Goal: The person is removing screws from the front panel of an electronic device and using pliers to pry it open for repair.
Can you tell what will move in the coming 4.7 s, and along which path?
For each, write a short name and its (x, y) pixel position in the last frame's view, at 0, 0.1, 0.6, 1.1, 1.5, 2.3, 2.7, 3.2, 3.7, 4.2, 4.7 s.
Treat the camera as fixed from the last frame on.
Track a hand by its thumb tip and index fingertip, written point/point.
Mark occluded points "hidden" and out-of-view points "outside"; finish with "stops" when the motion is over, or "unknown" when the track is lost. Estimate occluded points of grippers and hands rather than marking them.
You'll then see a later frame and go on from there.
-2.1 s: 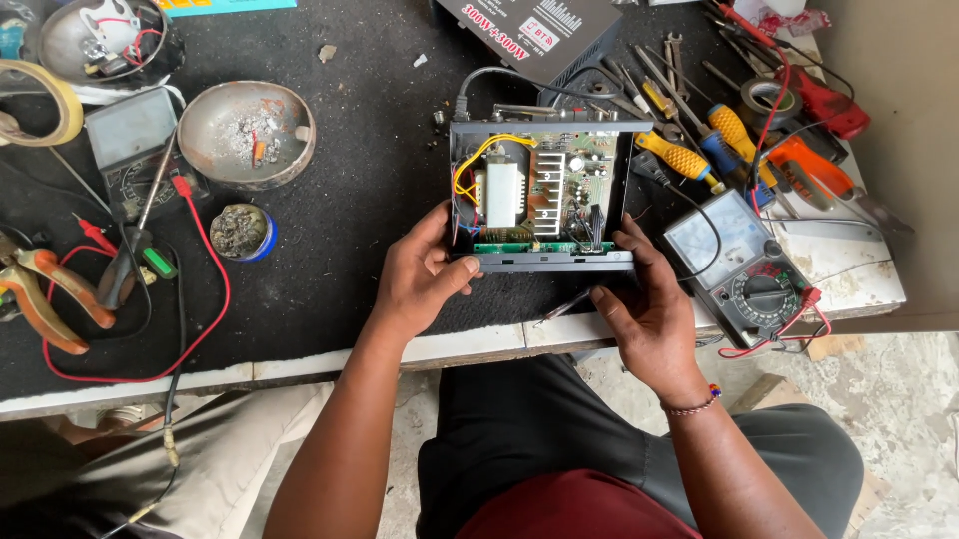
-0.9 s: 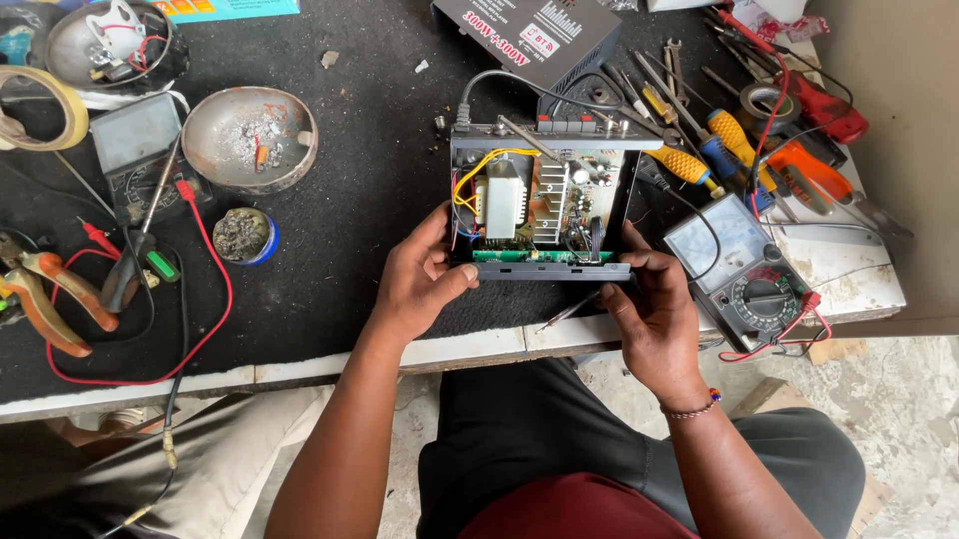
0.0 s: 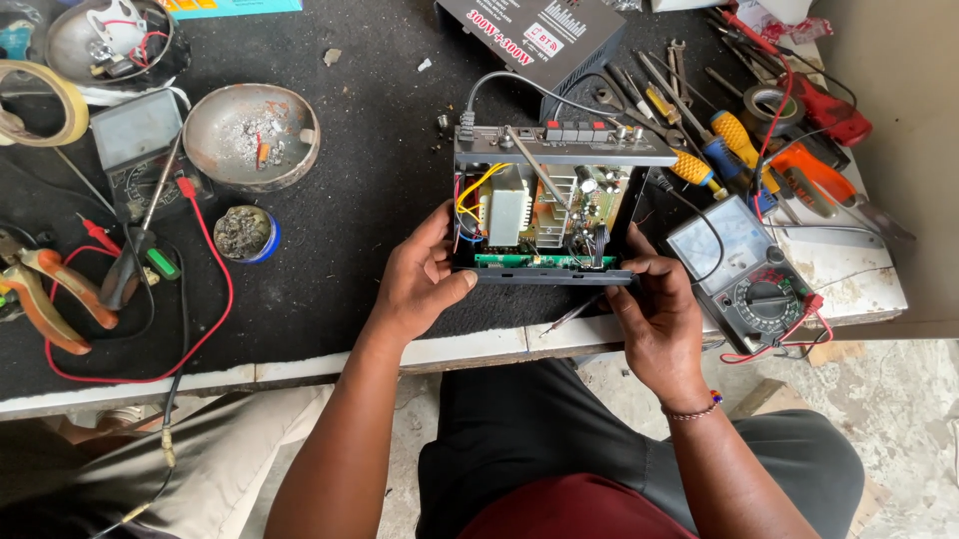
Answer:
small open-top amplifier: (550, 205) (549, 205) (551, 210) (554, 208) (542, 202) (532, 210) (538, 209) (528, 197) (532, 199) (525, 210) (530, 216)
left hand: (475, 279)/(461, 201) (474, 280)/(460, 202) (474, 283)/(461, 201) (475, 283)/(463, 204) (475, 280)/(465, 204) (470, 277)/(469, 244) (474, 267)/(472, 242) (472, 264)/(471, 226) (471, 264)/(466, 221) (489, 278)/(447, 229) (485, 282)/(458, 256)
right hand: (611, 287)/(626, 272) (611, 287)/(625, 272) (607, 286)/(625, 275) (609, 288)/(627, 275) (619, 286)/(634, 263) (635, 272)/(643, 248) (627, 274)/(637, 246) (616, 257)/(626, 227) (611, 267)/(625, 231) (618, 263)/(624, 225) (625, 262)/(630, 222)

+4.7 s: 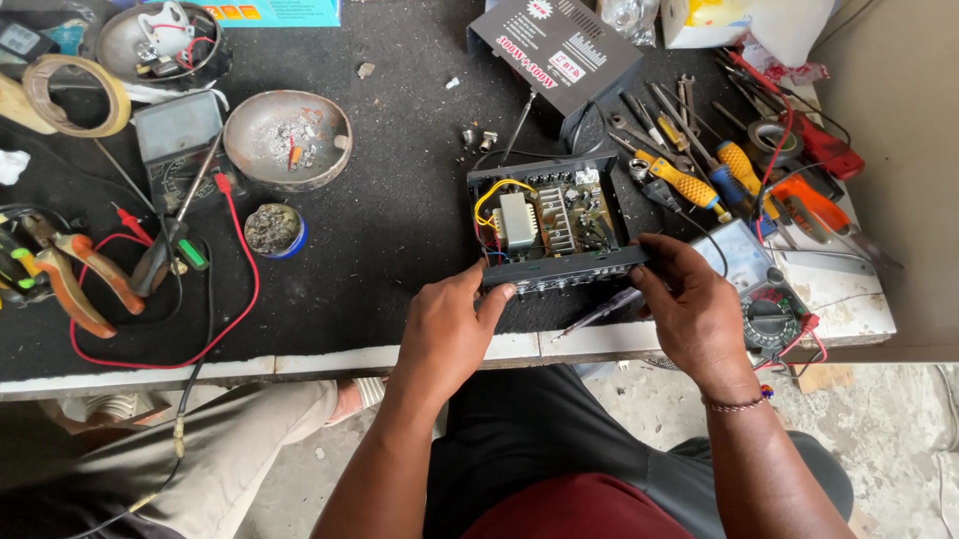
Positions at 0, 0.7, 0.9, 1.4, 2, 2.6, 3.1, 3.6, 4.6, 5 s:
small open-top amplifier: (551, 226) (549, 242) (550, 260) (551, 253) (571, 243) (580, 237) (573, 236) (572, 237) (550, 240) (542, 237)
orange and grey long-nose pliers: (817, 211) (817, 211) (817, 211) (817, 211) (817, 211) (817, 208) (839, 199) outside (634, 185) (613, 216)
left hand: (508, 285)/(481, 260) (497, 294)/(472, 291) (485, 277)/(457, 310) (481, 256)/(437, 240) (552, 260)/(556, 263) (539, 248)/(545, 253) (563, 278)/(545, 243) (561, 276)/(542, 230) (565, 272)/(536, 223) (559, 265)/(539, 226)
right hand: (639, 272)/(645, 236) (654, 275)/(668, 222) (656, 263)/(671, 227) (652, 237)/(659, 219) (648, 240)/(656, 207) (800, 217)/(824, 208) (832, 207)/(847, 209) outside (650, 180)/(688, 139) (623, 214)/(651, 192)

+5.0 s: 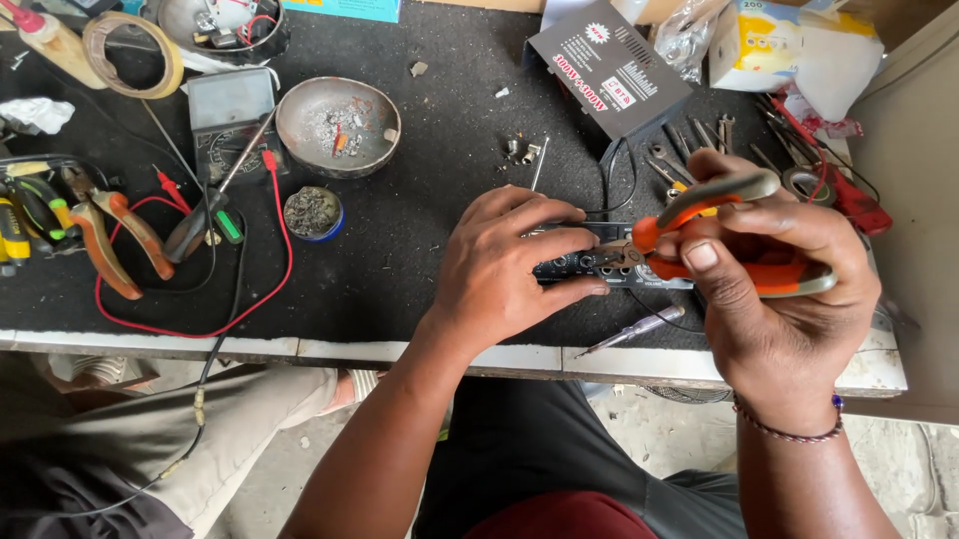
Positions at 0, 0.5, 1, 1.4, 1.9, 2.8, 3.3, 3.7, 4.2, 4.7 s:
small open-top amplifier: (596, 255) (600, 250) (592, 244) (593, 245) (580, 249) (615, 251) (621, 256) (632, 259) stops
orange and grey long-nose pliers: (692, 244) (690, 253) (675, 263) (678, 267) (675, 284) (712, 310) (688, 328) (678, 329) stops
left hand: (609, 284)/(595, 243) (606, 271)/(592, 251) (608, 268)/(591, 246) (609, 270)/(592, 248) (612, 285)/(590, 251) (604, 277)/(598, 231) (583, 262)/(594, 258) (590, 263)/(591, 264) (598, 263)/(601, 259) (578, 256)/(587, 259)
right hand: (702, 243)/(736, 226) (673, 260)/(786, 156) (660, 279)/(708, 203) (646, 268)/(679, 218) (633, 309)/(628, 266) (648, 304)/(704, 218) (625, 300)/(705, 214) stops

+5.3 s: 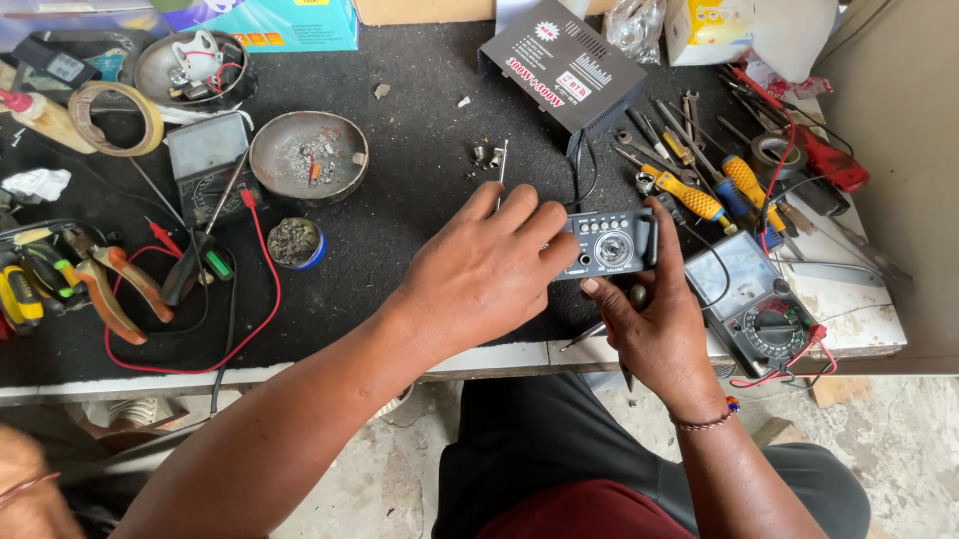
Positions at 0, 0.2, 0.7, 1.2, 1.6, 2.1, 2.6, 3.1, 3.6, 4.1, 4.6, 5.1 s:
left hand: (533, 260)/(549, 250) (551, 246)/(544, 245) (552, 247)/(548, 245) (547, 250)/(546, 245) (543, 258)/(554, 245) (541, 257)/(555, 240) (543, 260)/(553, 241) (556, 249)/(549, 251) (549, 245)/(541, 250) (548, 249)/(552, 245) (552, 243)/(537, 250) (543, 246)/(544, 253)

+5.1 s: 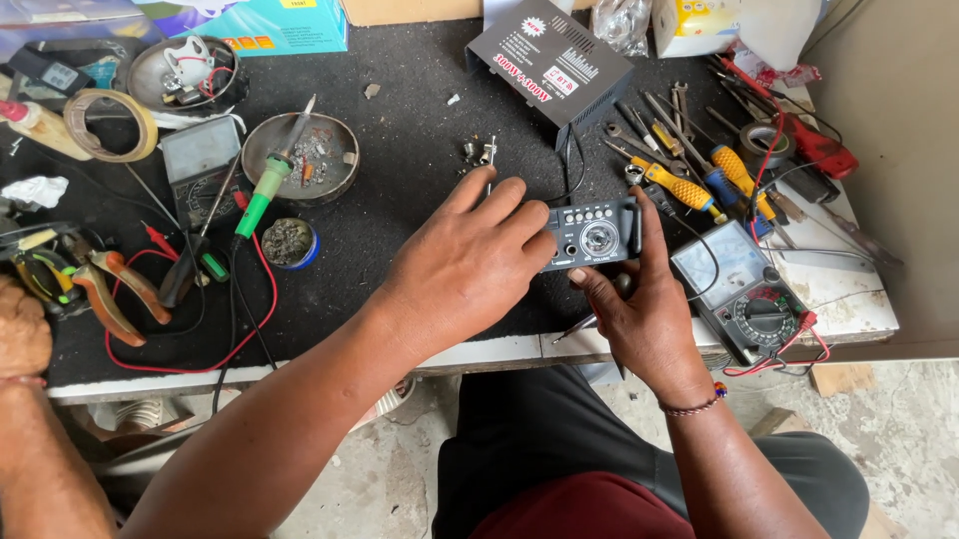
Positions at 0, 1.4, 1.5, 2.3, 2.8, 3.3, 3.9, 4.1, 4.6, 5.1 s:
small open-top amplifier: (575, 237) (539, 251) (541, 252) (542, 253) (547, 251) (542, 252) (555, 249) (557, 248) (541, 247) (541, 245)
orange and grey long-nose pliers: (620, 293) (626, 298) (628, 299) (629, 299) (628, 299) (633, 303) (729, 335) (728, 279) (616, 241) (601, 248)
left hand: (527, 239)/(527, 246) (455, 165)/(459, 154) (460, 171)/(461, 163) (454, 201)/(458, 175) (503, 271)/(514, 259) (503, 289)/(509, 263) (530, 287)/(526, 262) (529, 289)/(525, 253) stops
right hand: (577, 274)/(637, 188) (579, 284)/(639, 202) (579, 284)/(642, 205) (580, 285)/(642, 207) (580, 282)/(639, 205) (585, 284)/(638, 209) (737, 271)/(725, 245) (832, 256)/(829, 180) (667, 244)/(696, 145) (642, 267)/(671, 169)

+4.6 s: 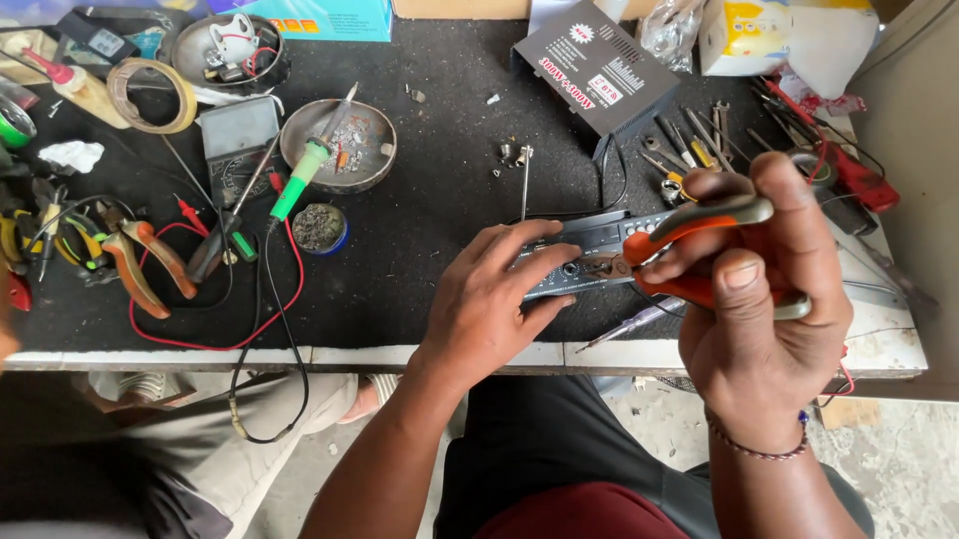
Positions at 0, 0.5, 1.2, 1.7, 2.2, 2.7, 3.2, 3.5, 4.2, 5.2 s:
small open-top amplifier: (587, 256) (587, 253) (584, 251) (588, 250) (598, 246) (594, 243) stops
orange and grey long-nose pliers: (682, 258) (668, 263) (662, 268) (669, 264) (657, 271) (651, 270) (630, 265) (628, 265) (655, 263) (634, 249)
right hand: (741, 265)/(777, 167) (714, 286)/(750, 189) (705, 276)/(715, 226) (697, 294)/(769, 192) (700, 297)/(758, 199) (702, 294)/(755, 186) (697, 294)/(713, 208) (679, 292)/(696, 228) (687, 293)/(716, 225) (717, 263)/(730, 170)

